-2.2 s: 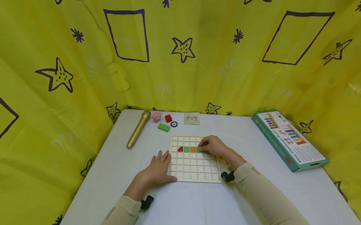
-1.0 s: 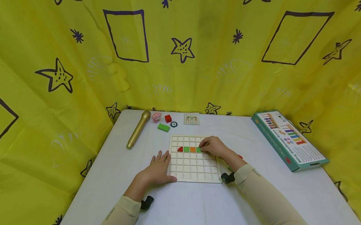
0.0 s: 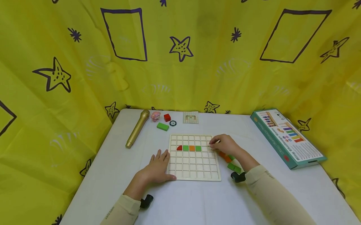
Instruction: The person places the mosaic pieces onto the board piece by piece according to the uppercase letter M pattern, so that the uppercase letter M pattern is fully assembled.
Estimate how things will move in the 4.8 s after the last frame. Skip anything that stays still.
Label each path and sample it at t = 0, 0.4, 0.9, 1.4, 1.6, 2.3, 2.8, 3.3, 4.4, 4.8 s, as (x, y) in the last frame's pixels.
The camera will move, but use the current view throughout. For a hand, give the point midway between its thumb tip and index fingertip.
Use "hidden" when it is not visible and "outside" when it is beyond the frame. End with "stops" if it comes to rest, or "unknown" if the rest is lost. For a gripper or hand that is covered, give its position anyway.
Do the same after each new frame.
red quarter-circle mosaic tile: (238, 155) (238, 155) (238, 155) (238, 155) (238, 155) (238, 154) (238, 153) (238, 153) (225, 148) (220, 148)
right hand: (213, 146) (219, 147) (226, 148) (232, 150) (235, 152) (239, 156) (239, 156) (241, 154) (226, 149) (221, 148)

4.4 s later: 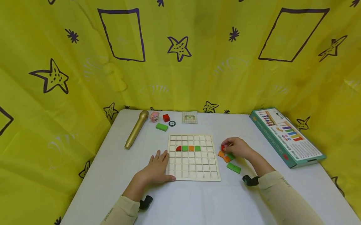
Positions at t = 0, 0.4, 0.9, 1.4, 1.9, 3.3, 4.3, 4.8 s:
red quarter-circle mosaic tile: (224, 148) (219, 148) (214, 149) (209, 148) (204, 148) stops
right hand: (225, 148) (221, 148) (216, 149) (210, 148) (206, 147) (207, 148) (224, 150) (229, 153)

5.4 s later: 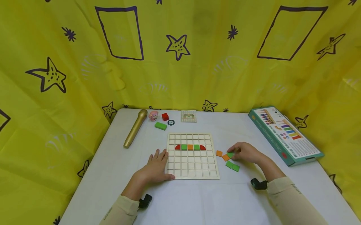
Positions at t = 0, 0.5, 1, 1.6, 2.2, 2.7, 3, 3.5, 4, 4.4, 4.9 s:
green square mosaic tile: (230, 154) (231, 154) (231, 154) (224, 147) (209, 146) (200, 146) (197, 147) (192, 148) (186, 149) (183, 151) (179, 152)
right hand: (232, 156) (233, 157) (233, 155) (227, 147) (212, 144) (204, 145) (200, 145) (195, 146) (190, 148) (186, 149) (182, 151)

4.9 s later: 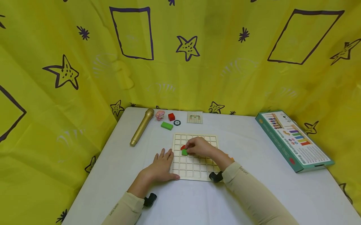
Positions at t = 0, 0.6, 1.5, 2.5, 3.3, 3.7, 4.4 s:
right hand: (188, 151) (187, 152) (188, 153) (198, 150) (213, 150) (219, 150) (227, 153)

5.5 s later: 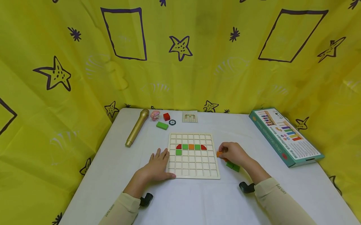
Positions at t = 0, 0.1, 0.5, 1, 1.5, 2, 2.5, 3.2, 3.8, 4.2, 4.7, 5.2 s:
orange square mosaic tile: (219, 154) (219, 154) (218, 151) (214, 150) (205, 150) (198, 151) (190, 154) (184, 156) (178, 159) stops
right hand: (222, 155) (222, 155) (220, 151) (216, 149) (208, 150) (201, 151) (193, 153) (187, 156) (181, 158) stops

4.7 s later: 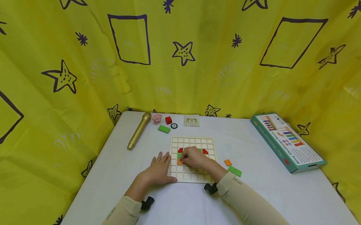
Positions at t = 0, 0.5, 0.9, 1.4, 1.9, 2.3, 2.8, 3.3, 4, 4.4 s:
right hand: (183, 162) (184, 162) (190, 159) (199, 159) (208, 159) (217, 161) (224, 162) (231, 166) (237, 170) (238, 172)

